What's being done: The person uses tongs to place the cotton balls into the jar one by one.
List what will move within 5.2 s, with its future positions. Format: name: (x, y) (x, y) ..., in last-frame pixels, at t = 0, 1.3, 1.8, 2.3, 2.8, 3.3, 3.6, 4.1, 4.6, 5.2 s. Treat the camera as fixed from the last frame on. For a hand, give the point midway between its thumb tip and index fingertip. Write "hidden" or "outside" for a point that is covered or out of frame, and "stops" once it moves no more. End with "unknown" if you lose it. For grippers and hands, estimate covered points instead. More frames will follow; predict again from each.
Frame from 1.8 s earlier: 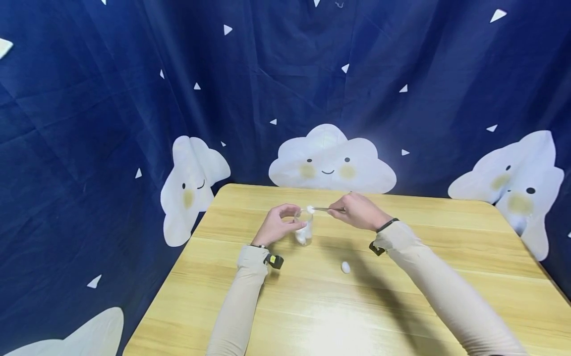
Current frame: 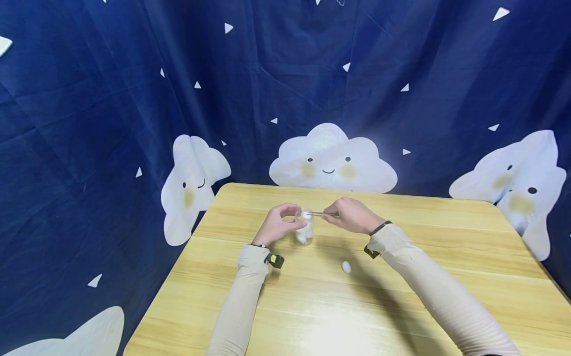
metal tweezers: (325, 214) (335, 218) (352, 229) (362, 243) (367, 254) (366, 263) stops
right hand: (325, 223) (341, 226) (357, 238) (367, 252) (372, 263) (370, 273) stops

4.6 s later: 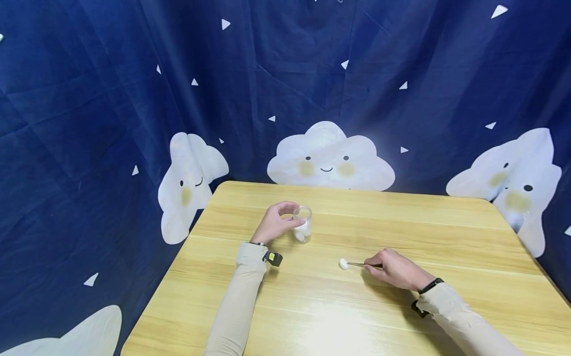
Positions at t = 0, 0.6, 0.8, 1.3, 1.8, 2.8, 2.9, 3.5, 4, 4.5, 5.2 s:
metal tweezers: (364, 264) (364, 265) (363, 265) (362, 263) (359, 258) (353, 236) (351, 231) (340, 212) (333, 206) (327, 203) (321, 208)
white cotton ball: (343, 263) (342, 264) (342, 264) (341, 261) (337, 257) (331, 234) (329, 229) (319, 210) (314, 204) (308, 202) (303, 207)
right hand: (368, 274) (367, 274) (367, 274) (366, 273) (362, 268) (354, 244) (352, 240) (342, 221) (340, 214) (333, 212) (326, 216)

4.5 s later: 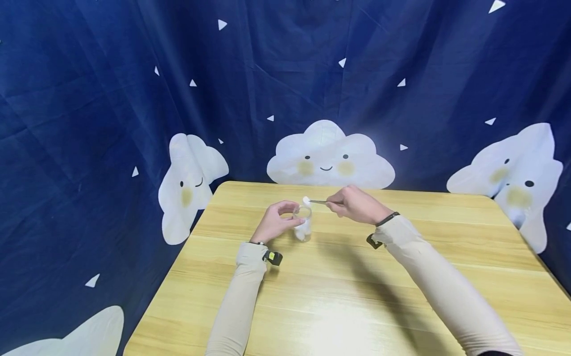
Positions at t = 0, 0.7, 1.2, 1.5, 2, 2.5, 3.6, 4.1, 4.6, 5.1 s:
metal tweezers: (326, 202) (320, 207) (320, 207) (319, 208) (323, 207) (330, 205) (352, 217) (356, 226) (355, 229) (354, 231)
right hand: (332, 210) (325, 215) (324, 217) (324, 216) (327, 214) (335, 213) (354, 226) (357, 235) (358, 240) (353, 240)

